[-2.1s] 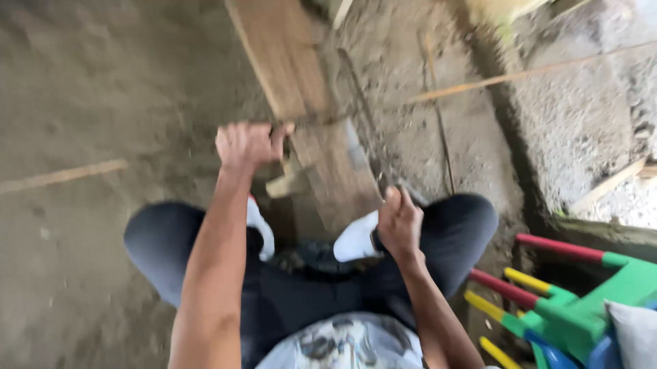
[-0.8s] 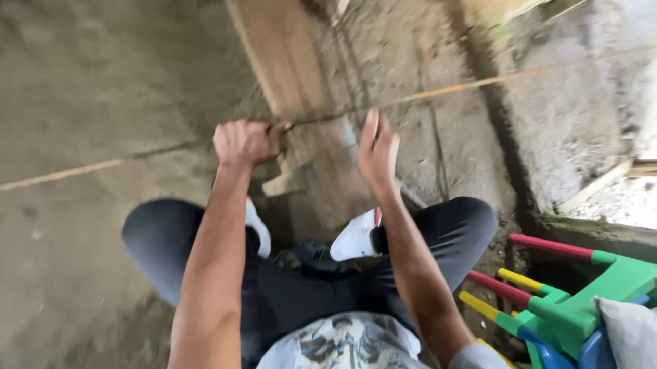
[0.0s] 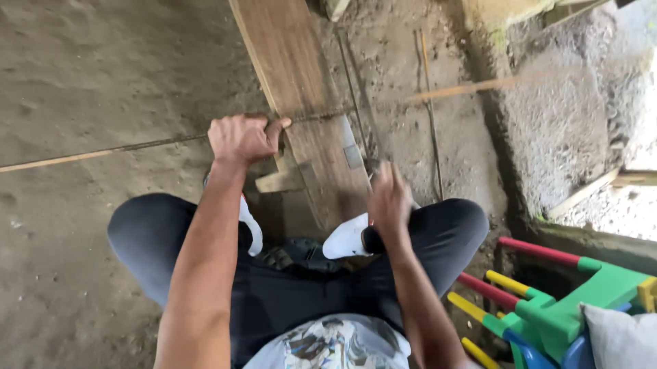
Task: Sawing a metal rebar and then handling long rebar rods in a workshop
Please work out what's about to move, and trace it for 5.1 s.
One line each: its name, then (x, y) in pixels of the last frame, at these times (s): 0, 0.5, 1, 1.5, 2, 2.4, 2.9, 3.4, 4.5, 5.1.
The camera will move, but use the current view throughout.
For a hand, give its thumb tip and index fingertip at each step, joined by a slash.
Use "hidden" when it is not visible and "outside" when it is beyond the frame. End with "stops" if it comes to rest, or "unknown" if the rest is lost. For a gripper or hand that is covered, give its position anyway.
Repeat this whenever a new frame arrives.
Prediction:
hacksaw: (362, 100) (362, 97) (359, 82) (358, 74) (353, 69) (362, 102) (355, 81) (355, 77) (357, 71) (367, 127)
long rusty rebar: (174, 140) (174, 140) (173, 141) (176, 133) (174, 142) (175, 146) (173, 140) (176, 141) (159, 142) (175, 133)
right hand: (382, 179)/(380, 161) (379, 170)/(378, 163) (382, 149)/(371, 164) (369, 157)/(373, 149) (377, 135)/(367, 150) (378, 171)/(377, 164) (380, 144)/(368, 158) (375, 129)/(365, 147) (384, 145)/(373, 153) (384, 203)/(390, 199)

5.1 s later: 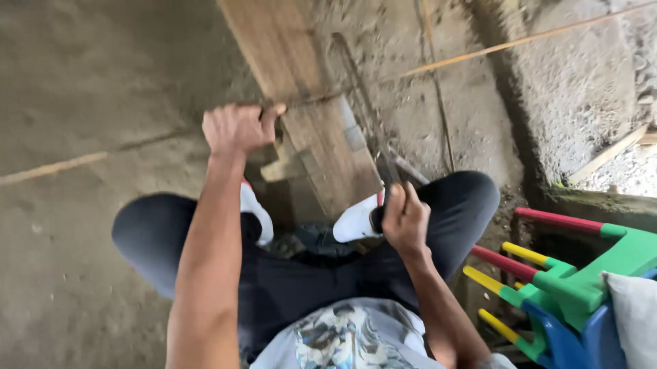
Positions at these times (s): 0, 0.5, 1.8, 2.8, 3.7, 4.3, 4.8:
hacksaw: (366, 111) (363, 109) (350, 71) (348, 75) (353, 63) (350, 79) (363, 86)
long rusty rebar: (169, 136) (168, 139) (171, 145) (170, 151) (175, 143) stops
right hand: (391, 190)/(396, 185) (396, 182)/(392, 197) (383, 117)/(372, 136) (381, 149)/(381, 146) (374, 108)/(370, 114) (384, 147)/(380, 149) (388, 165)/(384, 169)

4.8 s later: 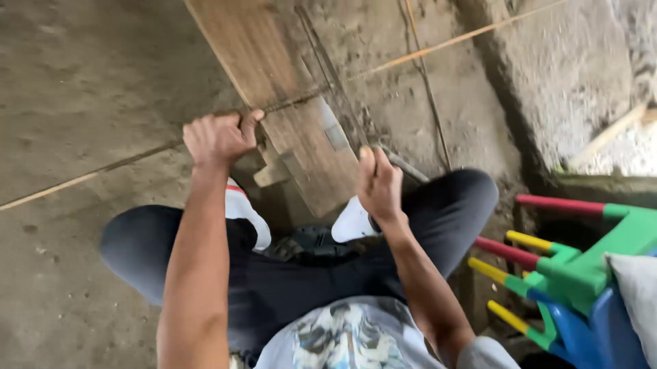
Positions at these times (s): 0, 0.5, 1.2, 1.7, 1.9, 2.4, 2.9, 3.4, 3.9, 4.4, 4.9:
hacksaw: (335, 82) (337, 69) (350, 133) (353, 142) (358, 141) (361, 138) (338, 86) (352, 130) (335, 83) (330, 77) (333, 88)
left hand: (262, 117)/(237, 138) (259, 111)/(232, 133) (255, 110)/(230, 134) (257, 111)/(233, 135) (249, 113)/(229, 131) (254, 113)/(231, 136) (254, 116)/(233, 137) (253, 110)/(228, 125) (256, 113)/(232, 132) (255, 111)/(229, 131) (256, 114)/(233, 138)
right hand: (366, 160)/(364, 164) (369, 151)/(371, 170) (382, 193)/(379, 205) (383, 205)/(379, 220) (390, 202)/(388, 219) (389, 209)/(384, 217) (362, 153)/(359, 166) (380, 182)/(378, 190) (357, 141)/(351, 145) (370, 151)/(368, 153) (370, 152)/(364, 166)

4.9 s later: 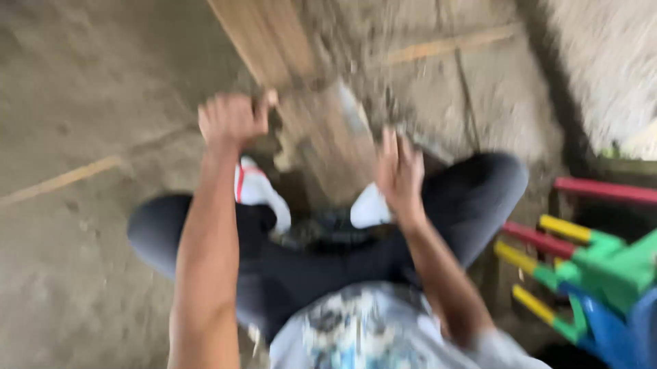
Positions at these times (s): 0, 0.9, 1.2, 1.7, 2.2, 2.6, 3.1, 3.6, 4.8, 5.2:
hacksaw: (351, 70) (346, 57) (346, 47) (339, 60) (352, 87) (340, 62) (354, 85) (357, 83) (514, 20) (605, 6)
left hand: (271, 100)/(249, 125) (268, 102)/(252, 122) (268, 100)/(251, 123) (264, 106)/(251, 122) (266, 104)/(251, 123) (267, 106)/(251, 123) (266, 107)/(253, 124) (267, 105)/(250, 125) (311, 60)/(286, 60) (445, 67)/(436, 38)
right hand: (390, 140)/(385, 154) (378, 121)/(372, 122) (375, 109)/(370, 113) (376, 123)/(372, 124) (390, 155)/(388, 163) (381, 132)/(381, 120) (385, 149)/(392, 133) (398, 158)/(391, 167) (532, 74)/(501, 110) (570, 81)/(538, 101)

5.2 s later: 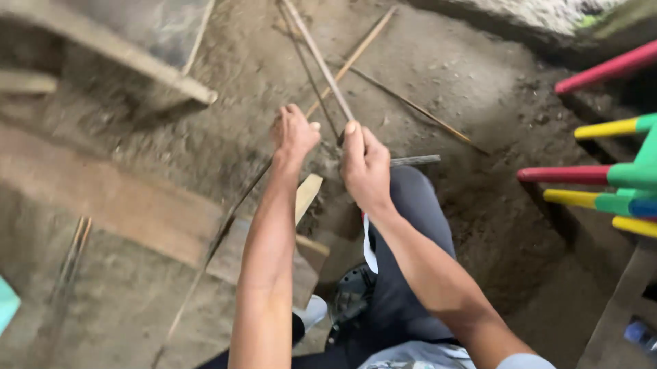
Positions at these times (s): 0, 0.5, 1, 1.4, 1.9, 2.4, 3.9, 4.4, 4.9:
hacksaw: (318, 67) (392, 56) (418, 62) (398, 93) (418, 132) (392, 121) (392, 99) (417, 115) hidden
shorter rusty rebar piece: (313, 109) (301, 88) (301, 79) (301, 99) (345, 122) (348, 165) (300, 115) (169, 208) (203, 232)
left hand: (315, 127)/(292, 114) (301, 80)/(296, 101) (304, 66)/(299, 99) (307, 91)/(306, 114) (342, 119)/(334, 143) (360, 156)/(345, 163) (348, 127)/(328, 124) (182, 198)/(166, 230) (156, 321)/(152, 345)
right hand: (352, 128)/(344, 158) (405, 112)/(378, 144) (434, 122)/(418, 149) (430, 131)/(415, 165) (453, 145)/(447, 168) (434, 145)/(422, 170) (415, 134)/(395, 162) (442, 148)/(425, 167) (464, 184)/(460, 192)

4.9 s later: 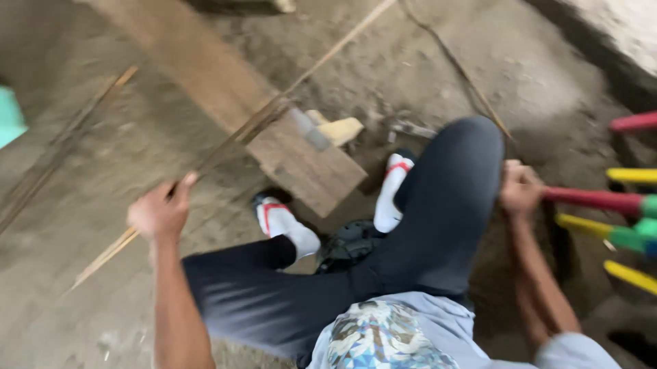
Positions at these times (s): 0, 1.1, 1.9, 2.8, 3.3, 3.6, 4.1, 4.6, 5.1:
long rusty rebar: (190, 179) (99, 173) (39, 332) (50, 279) outside (27, 271) (136, 203) (102, 202) (148, 136)
shorter rusty rebar piece: (262, 115) (269, 127) (288, 146) (254, 164) (263, 170) (301, 159) (310, 154) (304, 160) (308, 137)
left hand: (192, 176)/(178, 199) (213, 184)/(202, 201) (222, 198)/(213, 210) (190, 223)/(165, 210) (172, 214)/(170, 232) (205, 182)/(201, 202) (178, 208)/(170, 223) (199, 196)/(187, 208) (211, 170)/(199, 193)
right hand: (515, 167)/(507, 174) (462, 147)/(463, 151) (387, 57)/(376, 66) (322, 104)/(314, 118) (325, 119)/(323, 131) (328, 136)/(323, 139) (312, 147)/(305, 152) (304, 145)/(313, 163) (304, 141)/(300, 148)

